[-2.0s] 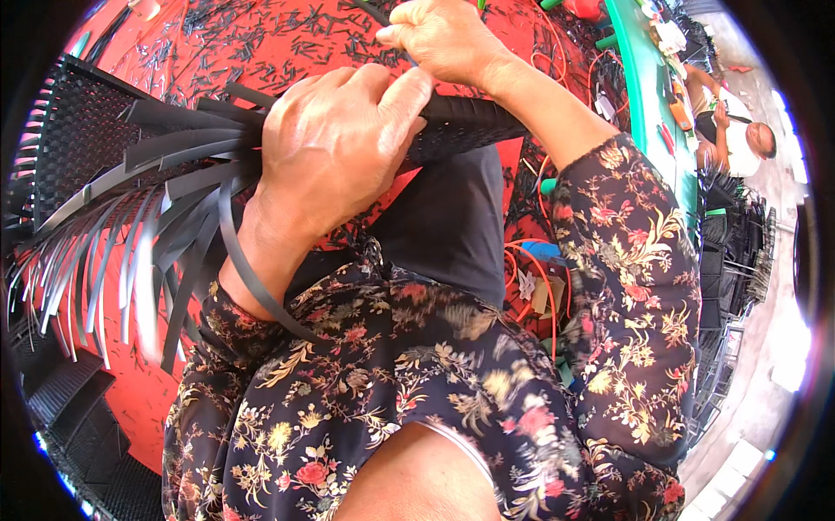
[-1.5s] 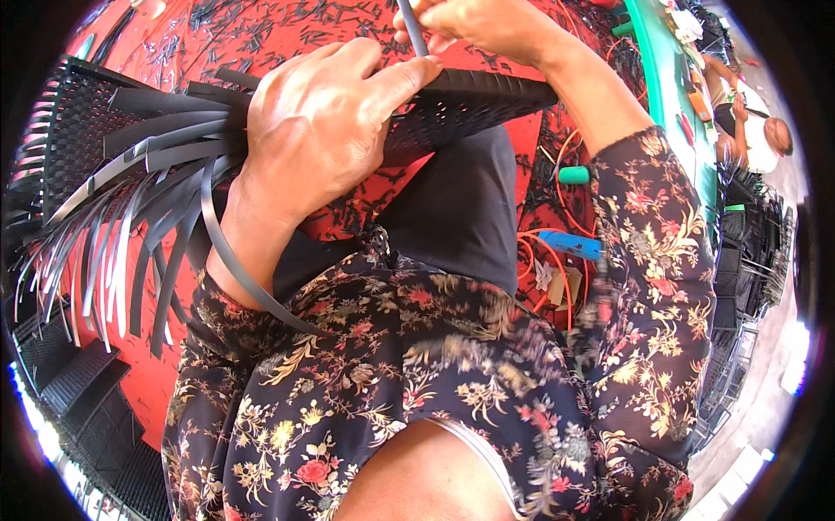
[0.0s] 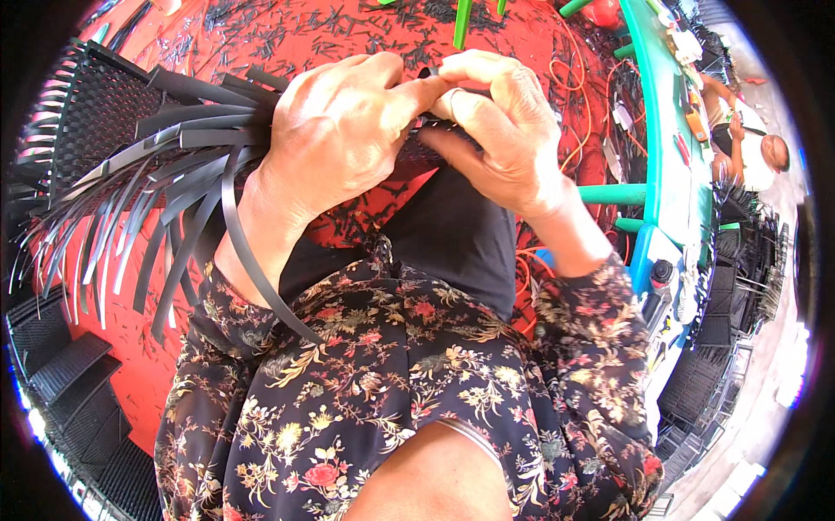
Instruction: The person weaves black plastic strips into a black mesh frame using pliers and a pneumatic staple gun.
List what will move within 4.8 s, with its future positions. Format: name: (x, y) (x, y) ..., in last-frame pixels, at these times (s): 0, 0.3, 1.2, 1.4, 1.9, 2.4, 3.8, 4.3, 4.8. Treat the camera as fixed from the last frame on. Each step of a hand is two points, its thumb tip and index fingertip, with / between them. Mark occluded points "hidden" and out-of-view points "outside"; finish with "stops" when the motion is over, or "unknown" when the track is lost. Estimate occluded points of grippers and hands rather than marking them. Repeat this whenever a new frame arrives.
black woven mesh frame: (254, 143) (250, 142) (256, 148) (274, 130) (337, 133) (276, 148) (291, 144) (308, 131) (316, 128)
gray pneumatic staple gun: (656, 300) (656, 300) hidden hidden (638, 310) (658, 300) (421, 268) (647, 319) (663, 313)
black plastic strip: (425, 74) (448, 105) hidden hidden hidden hidden hidden hidden hidden
left hand: (401, 109)/(440, 81) (402, 118)/(437, 81) (425, 118)/(427, 88) (411, 94)/(426, 80) (387, 77)/(401, 57) (405, 91)/(408, 75) (456, 105)/(464, 97) (442, 93)/(453, 72) (339, 47)/(352, 15)
right hand: (437, 129)/(448, 103) (453, 134)/(468, 133) (405, 57)/(416, 55) (405, 37)/(416, 40) (637, 287)/(658, 291) (645, 294)/(650, 296) (576, 251)/(564, 227) (658, 265)/(659, 243) (619, 283)/(652, 280)

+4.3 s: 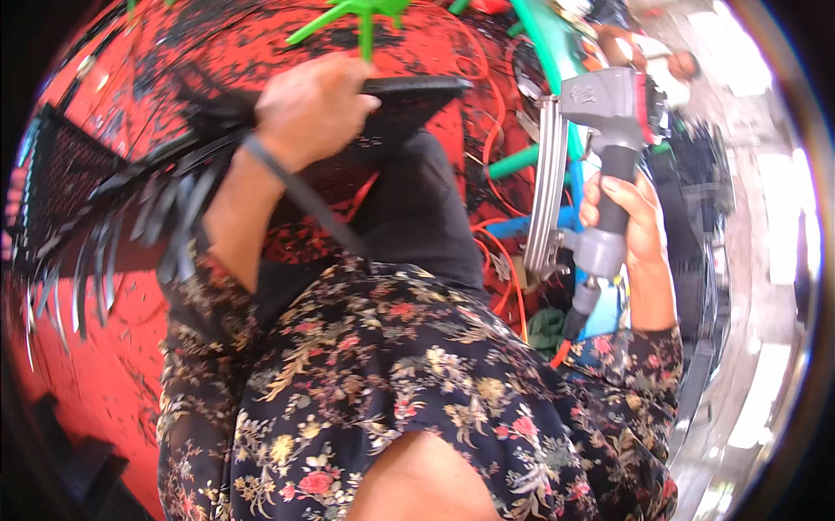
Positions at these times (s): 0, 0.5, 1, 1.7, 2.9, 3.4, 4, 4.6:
black woven mesh frame: (241, 163) (248, 161) (234, 186) (186, 169) (175, 184) (173, 193) (177, 203) (207, 216)
gray pneumatic staple gun: (607, 163) (634, 235) (611, 227) stops
yellow-handled cutting pliers: hidden (630, 277) (629, 291) (433, 69) (604, 149) (640, 246) stops
black plastic strip: hidden hidden hidden hidden hidden (324, 88) (391, 23) (368, 92)
left hand: (358, 95)/(364, 74) (256, 78)/(262, 46) (234, 92)/(238, 49) (318, 61)/(291, 76) (263, 45)/outside (277, 37)/outside (325, 111)/(318, 91) (341, 134)/(331, 112)
right hand: (605, 183)/(598, 166) (575, 231)/(606, 218) (623, 293)/(641, 284) (449, 124)/(450, 64) (585, 151)/(585, 134) (295, 112)/(304, 89) (359, 44)/(365, 72) (359, 10)/(368, 38)

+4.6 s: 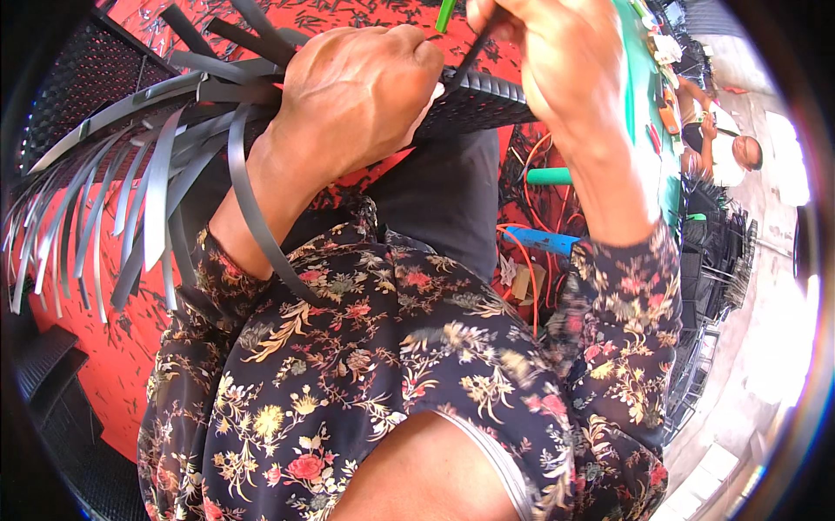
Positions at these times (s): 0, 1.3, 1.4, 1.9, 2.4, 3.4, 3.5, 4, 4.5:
black woven mesh frame: (248, 124) (246, 84) (246, 83) (244, 83) (238, 92) (240, 105) (245, 103) (287, 62) (320, 87)
gray pneumatic staple gun: (638, 276) (638, 276) (638, 276) (638, 276) (638, 276) (638, 276) (638, 276) (638, 276) (607, 289)
black plastic strip: (472, 55) (423, 31) (422, 28) (413, 42) (422, 41) (447, 38) (440, 37) hidden hidden
left hand: (420, 85)/(419, 60) (407, 65)/(440, 38) (405, 73)/(444, 41) (400, 79)/(445, 46) (403, 60)/(435, 36) (434, 85)/(419, 50) (436, 85)/(422, 49) (413, 64)/(432, 40) (385, 47)/(403, 18)
right hand: outside/(493, 2) (435, 30)/(409, 31) (430, 23)/(407, 23) (411, 54)/(393, 55) (417, 113)/(427, 66) (451, 13)/(455, 6) (442, 17)/(443, 14) (416, 16)/(415, 10) (600, 270)/(624, 271)

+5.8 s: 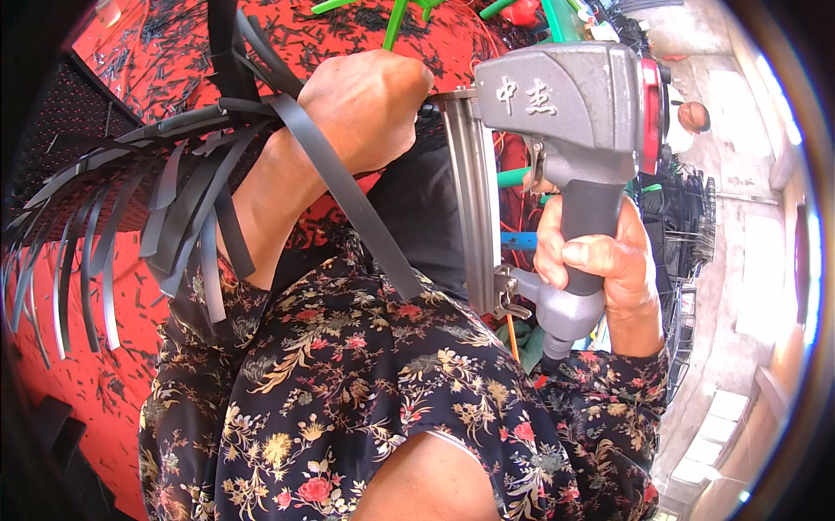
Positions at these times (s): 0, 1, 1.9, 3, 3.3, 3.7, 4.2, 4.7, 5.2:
black woven mesh frame: (241, 156) (252, 137) (242, 132) (244, 131) (210, 163) (248, 131) (190, 120) (244, 107) (203, 132)
gray pneumatic staple gun: (574, 176) (600, 182) (597, 266) stops
yellow-handled cutting pliers: hidden hidden (592, 320) (595, 108) (488, 86) (495, 33) (431, 86) (596, 148) (622, 231)
left hand: (397, 107)/(411, 88) (394, 98)/(413, 73) (244, 51)/outside (289, 43)/outside (252, 27)/outside (339, 33)/(351, 14) (371, 44)/(379, 38) (380, 92)/(364, 94) (395, 27)/outside
right hand: (567, 247)/(553, 222) (600, 213)/(584, 200) (603, 295)/(613, 288) (458, 108)/(473, 97) (306, 129)/(369, 35) (423, 83)/(477, 12) (473, 122)/(468, 70) (582, 155)/(588, 135) (614, 236)/(626, 230)

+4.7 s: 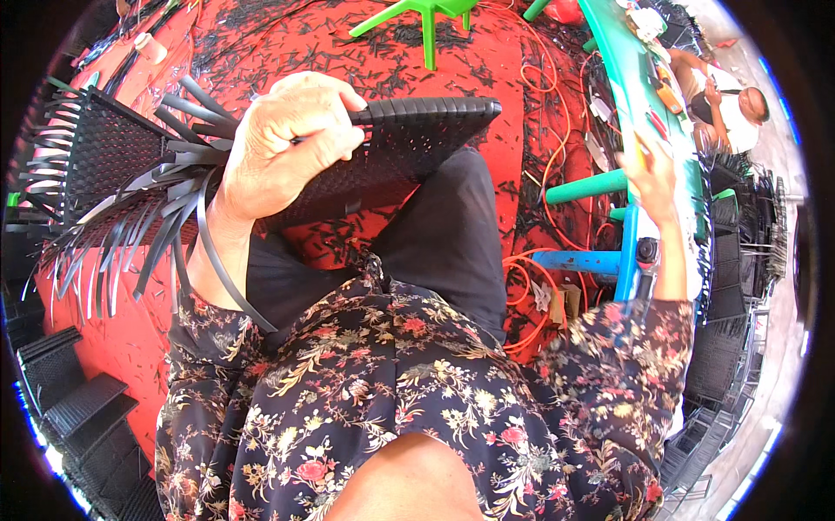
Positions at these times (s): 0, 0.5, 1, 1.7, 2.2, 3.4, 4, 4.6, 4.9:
black woven mesh frame: (248, 169) (220, 191) (213, 198) (217, 207) (237, 214) (248, 191) (239, 200) stops
yellow-handled cutting pliers: (643, 154) (684, 246) hidden hidden hidden hidden hidden hidden hidden
black plastic strip: hidden hidden (360, 113) (442, 69) (405, 121) hidden (386, 84) (375, 83) hidden
left hand: (352, 140)/(344, 142) (331, 91)/(340, 28) (285, 67)/(274, 14) (381, 128)/(374, 113) (387, 146)/(379, 125) (366, 117)/(384, 89) (366, 118)/(356, 95) (361, 120)/(360, 93) (367, 121)/(371, 96)
right hand: (625, 163)/(633, 140) (672, 253)/(686, 246) (355, 127)/(364, 110) (432, 84)/(422, 125) (367, 20)/(384, 68) (378, 57)/(387, 56) (392, 1)/(392, 21) (326, 48)/(349, 45) (335, 72)/(351, 64)

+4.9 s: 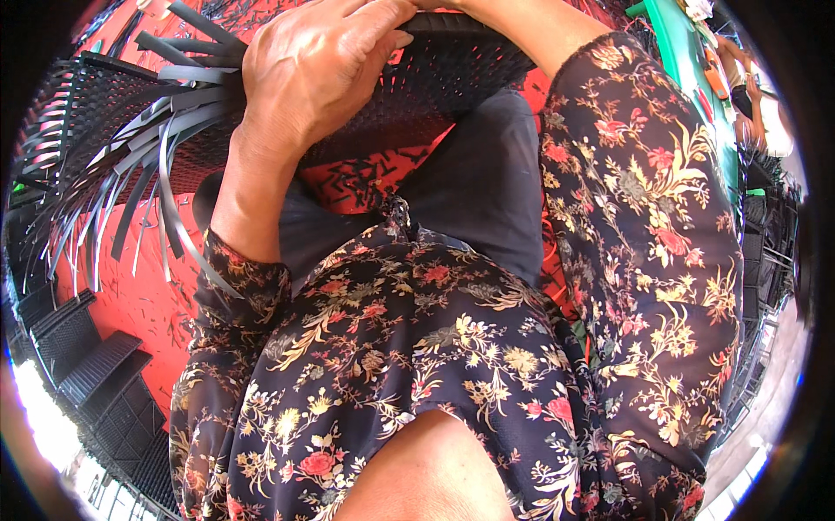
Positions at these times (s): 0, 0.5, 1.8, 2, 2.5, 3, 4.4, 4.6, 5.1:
black woven mesh frame: (228, 124) (228, 127) (231, 120) (230, 125) (227, 125) (225, 135) (249, 130) (253, 123) (243, 129)
left hand: (396, 40)/(402, 10) (400, 44)/(403, 18) (392, 68)/(419, 23) (400, 71)/(429, 26) (412, 69)/(435, 26) (387, 50)/(400, 21) (420, 74)/(424, 40) (425, 68)/(414, 43) (400, 62)/(400, 41)
right hand: outside (412, 3)/(386, 13) (402, 35)/(392, 31) (406, 41)/(390, 38) (426, 37)/(394, 33) (412, 55)/(405, 36) (400, 135)/(421, 146) (387, 145)/(412, 153) (387, 138)/(405, 147)

